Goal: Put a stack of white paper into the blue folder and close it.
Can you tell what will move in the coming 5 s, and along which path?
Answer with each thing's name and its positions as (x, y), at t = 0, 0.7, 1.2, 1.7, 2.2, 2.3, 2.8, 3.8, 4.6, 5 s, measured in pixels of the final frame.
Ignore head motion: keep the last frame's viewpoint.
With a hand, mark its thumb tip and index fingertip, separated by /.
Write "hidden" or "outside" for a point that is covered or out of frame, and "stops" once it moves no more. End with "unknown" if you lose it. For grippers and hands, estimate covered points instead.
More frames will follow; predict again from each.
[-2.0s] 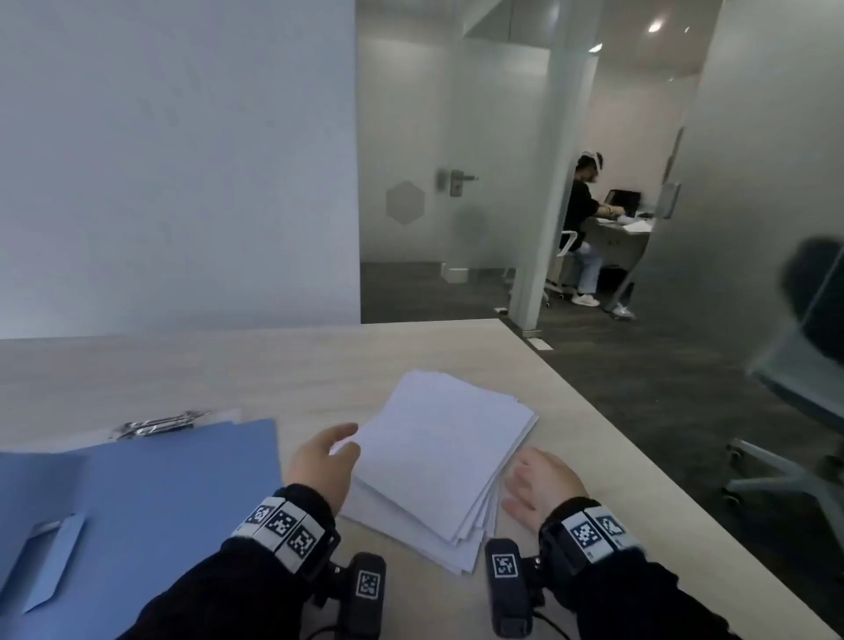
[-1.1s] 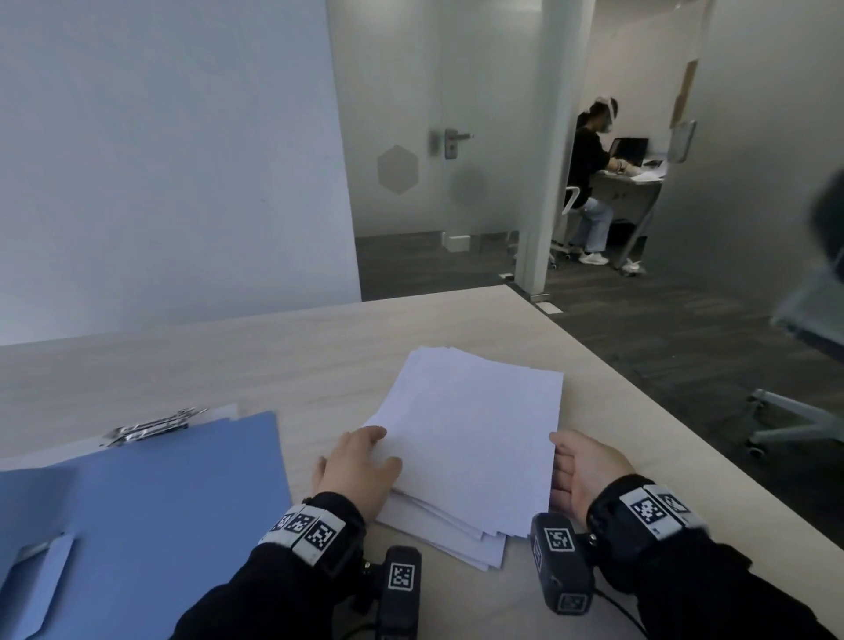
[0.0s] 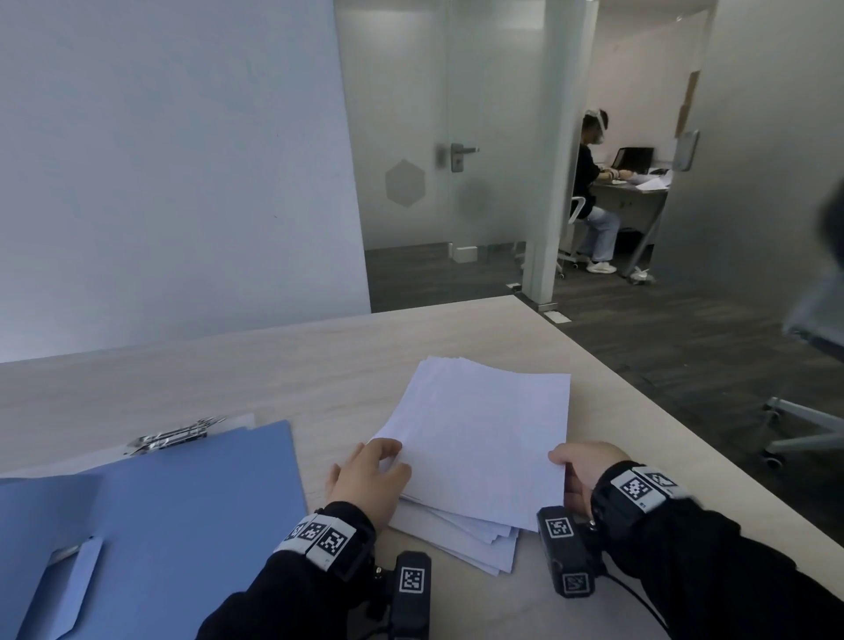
white paper stack: (483, 442) (505, 423) (448, 455) (471, 474) (471, 477) (468, 475) (291, 494) (161, 565) (206, 627) (248, 633)
blue folder: (125, 534) (125, 534) (125, 534) (125, 534) (125, 534) (125, 534) (125, 534) outside (91, 547) (146, 577)
left hand: (401, 464)/(404, 445) (404, 406)/(381, 377) (345, 441)/(361, 428) (348, 457)/(360, 440) (364, 499)/(382, 482) (364, 505)/(386, 489) (187, 529)/(212, 517) outside (29, 624)/(46, 600) outside/(56, 589)
right hand: (551, 464)/(546, 469) (591, 447)/(570, 442) (522, 479)/(504, 466) (539, 481)/(521, 478) (519, 521)/(516, 514) (524, 509)/(517, 527) (379, 519)/(356, 520) (241, 551)/(234, 556) (243, 550)/(239, 555) (262, 536)/(254, 527)

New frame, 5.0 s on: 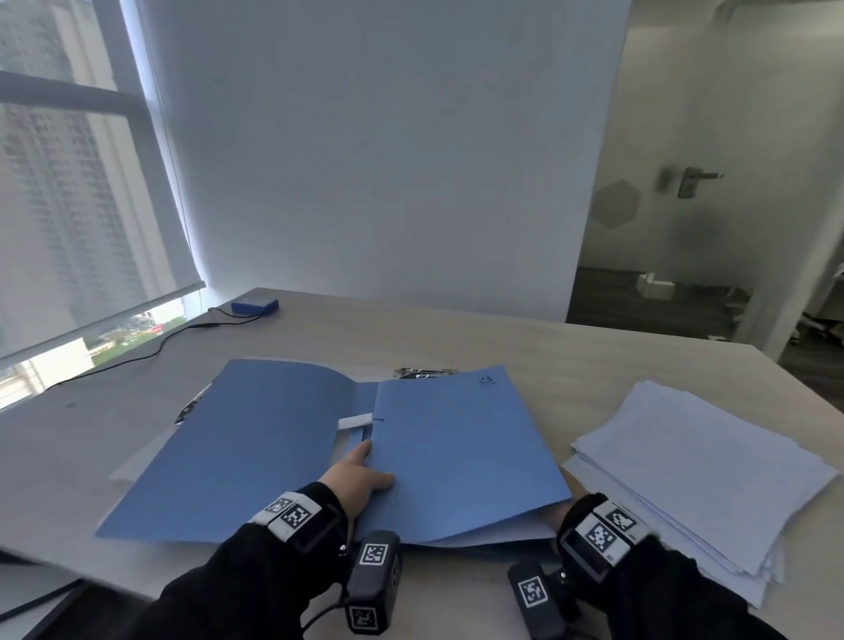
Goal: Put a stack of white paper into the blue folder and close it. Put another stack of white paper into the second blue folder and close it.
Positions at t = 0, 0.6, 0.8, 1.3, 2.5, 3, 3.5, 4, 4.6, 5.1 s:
blue folder: (462, 455) (483, 465) (501, 468) (537, 394) (530, 387) (523, 414) (513, 421) (504, 424) (555, 368) (559, 379)
left hand: (391, 482)/(376, 444) (409, 491)/(405, 454) (413, 477)/(407, 453) (452, 434)/(439, 409) (460, 451)/(464, 438) (422, 382)/(407, 370) (428, 397)/(439, 402) (438, 399)/(444, 392) (467, 440)/(479, 446) (558, 462)/(574, 466)
right hand: (518, 468)/(504, 460) (557, 460)/(540, 466) (581, 490)/(557, 469) (622, 462)/(605, 432) (611, 468)/(596, 449) (622, 471)/(602, 451) (609, 476)/(588, 456) (623, 477)/(604, 465) (618, 414)/(608, 403) (712, 439)/(700, 440)

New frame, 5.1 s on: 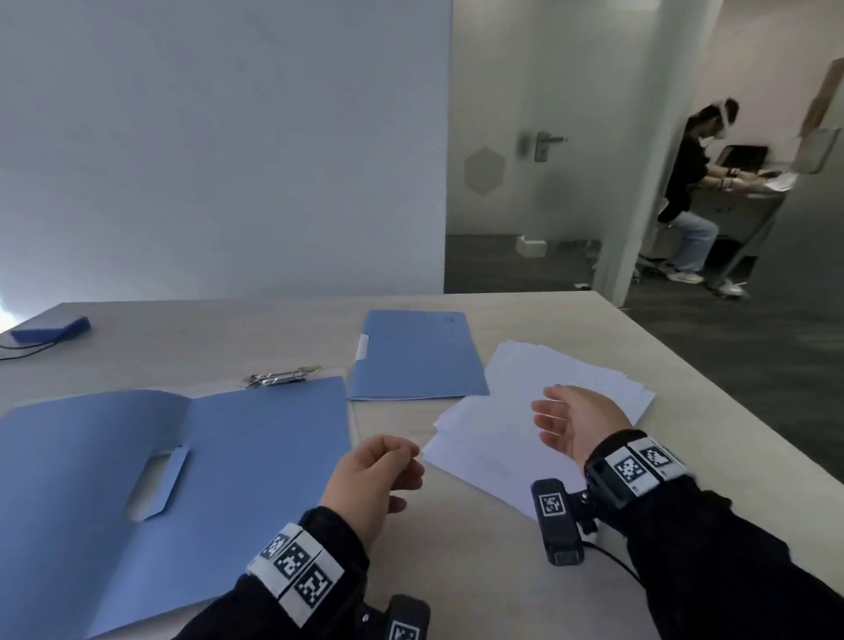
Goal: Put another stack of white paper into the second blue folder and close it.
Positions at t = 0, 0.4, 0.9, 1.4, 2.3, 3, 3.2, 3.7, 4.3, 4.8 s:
white paper stack: (530, 409) (530, 409) (530, 409) (592, 437) (608, 448) (601, 437) (612, 441) (609, 438) (583, 421) (561, 411)
left hand: (402, 454)/(417, 455) (470, 427)/(485, 418) (491, 444)/(479, 408) (495, 443)/(488, 414) (495, 448)/(502, 427) (488, 445)/(491, 417) (487, 446)/(487, 418) (485, 445)/(492, 426) (495, 393)/(480, 374) (453, 393)/(460, 393)
right hand: (550, 391)/(541, 394) (658, 446)/(642, 456) (637, 447)/(630, 462) (639, 454)/(628, 461) (655, 477)/(658, 489) (652, 466)/(656, 479) (667, 478)/(674, 490) (665, 473)/(668, 485) (654, 465)/(638, 461) (625, 455)/(615, 444)

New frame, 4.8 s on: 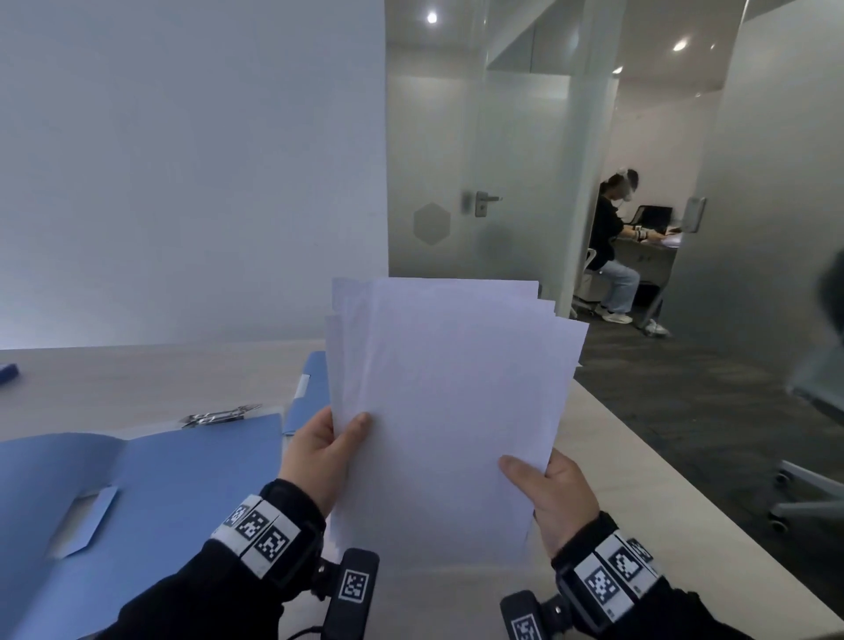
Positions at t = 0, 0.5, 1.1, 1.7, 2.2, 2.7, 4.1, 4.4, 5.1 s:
blue folder: (105, 521) (105, 521) (105, 521) (105, 521) (105, 521) (60, 537) (204, 498) (203, 494) (258, 455)
white paper stack: (446, 425) (447, 431) (443, 445) (350, 438) (220, 481) (189, 498) hidden hidden hidden
left hand: (363, 415)/(370, 416) (378, 428)/(378, 416) (378, 441)/(380, 423) (287, 446)/(297, 448) outside outside (51, 575)/(66, 526) (55, 577)/(70, 524) (91, 452)/(95, 453)
right hand: (503, 461)/(493, 452) (502, 434)/(496, 429) (499, 462)/(483, 445) (409, 481)/(394, 476) (269, 492)/(267, 491) (233, 501)/(233, 504) (269, 458)/(250, 483) (259, 494)/(255, 495) (322, 470)/(299, 451)

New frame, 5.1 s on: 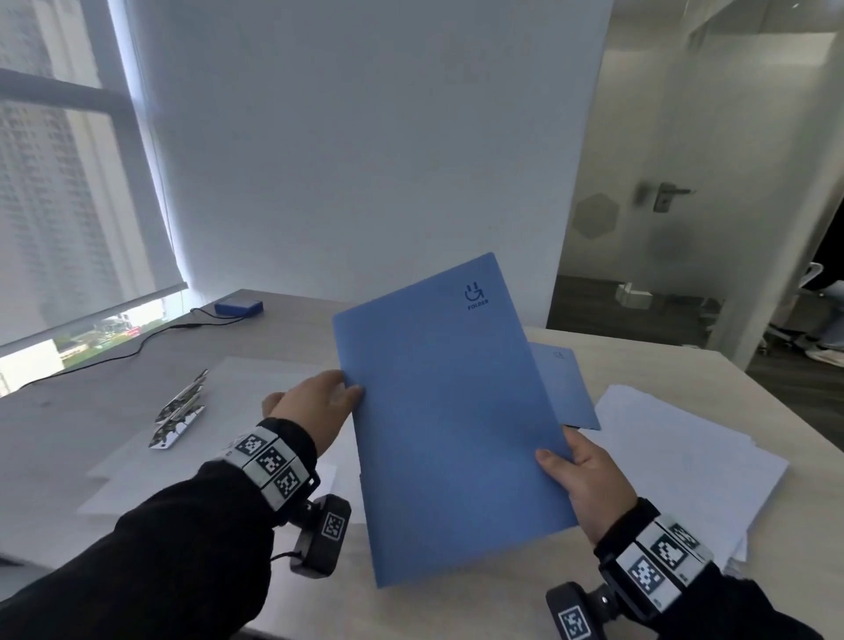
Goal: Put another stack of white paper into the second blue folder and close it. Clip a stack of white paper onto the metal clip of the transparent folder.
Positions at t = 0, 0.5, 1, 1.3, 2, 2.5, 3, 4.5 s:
blue folder: (451, 420) (447, 422) (479, 417) (511, 399) (555, 373) stops
white paper stack: (686, 462) (686, 462) (686, 462) (686, 462) (686, 462) (686, 462) (707, 477) (667, 437)
left hand: (356, 385)/(351, 386) (369, 394)/(377, 400) (410, 393)/(410, 394) (421, 398)/(422, 391) (459, 429)/(469, 429) (572, 456)/(591, 455) (611, 486)/(600, 458) (575, 418)/(577, 403)
right hand: (541, 452)/(521, 429) (531, 457)/(514, 434) (574, 466)/(557, 448) (604, 446)/(591, 429) (604, 395)/(597, 405) (787, 508)/(773, 508) (783, 519)/(760, 523) (751, 524)/(733, 511)

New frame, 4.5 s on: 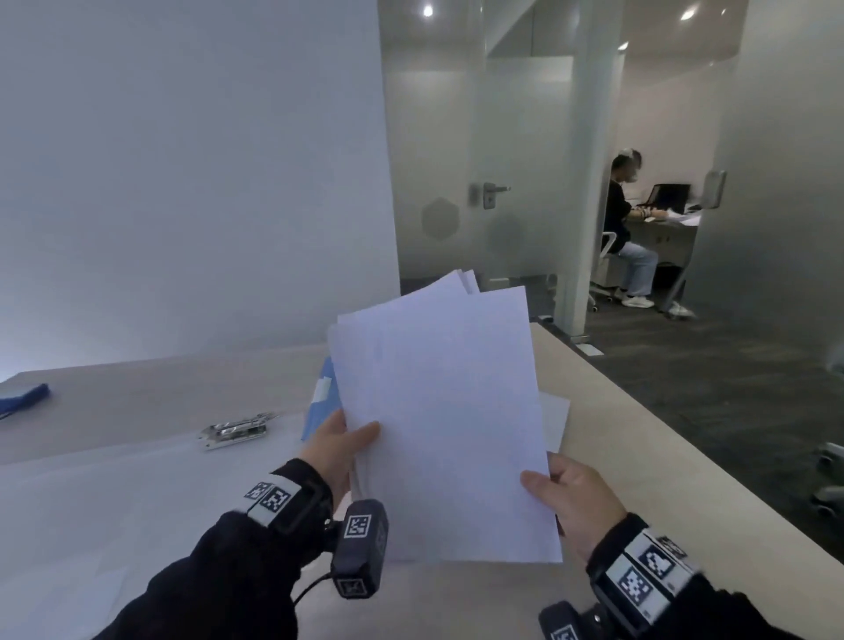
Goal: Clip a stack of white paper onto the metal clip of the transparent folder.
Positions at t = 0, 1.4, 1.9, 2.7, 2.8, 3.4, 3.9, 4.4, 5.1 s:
white paper stack: (444, 425) (415, 436) (371, 420) (245, 445) (226, 447) outside outside outside outside
transparent folder with metal clip: (119, 528) (119, 528) (119, 528) (53, 582) (69, 604) (182, 513) (159, 537) (201, 509) (177, 522)
left hand: (378, 428)/(382, 412) (353, 442)/(359, 425) (313, 448)/(325, 440) (116, 583)/(134, 541) (109, 594)/(141, 548) outside outside outside outside
right hand: (526, 478)/(512, 472) (460, 433)/(459, 432) (441, 463)/(427, 460) (319, 471)/(307, 470) (302, 469)/(292, 473) (138, 567)/(123, 565) (54, 602)/(83, 599) (157, 590)/(133, 566) (155, 591)/(133, 557)

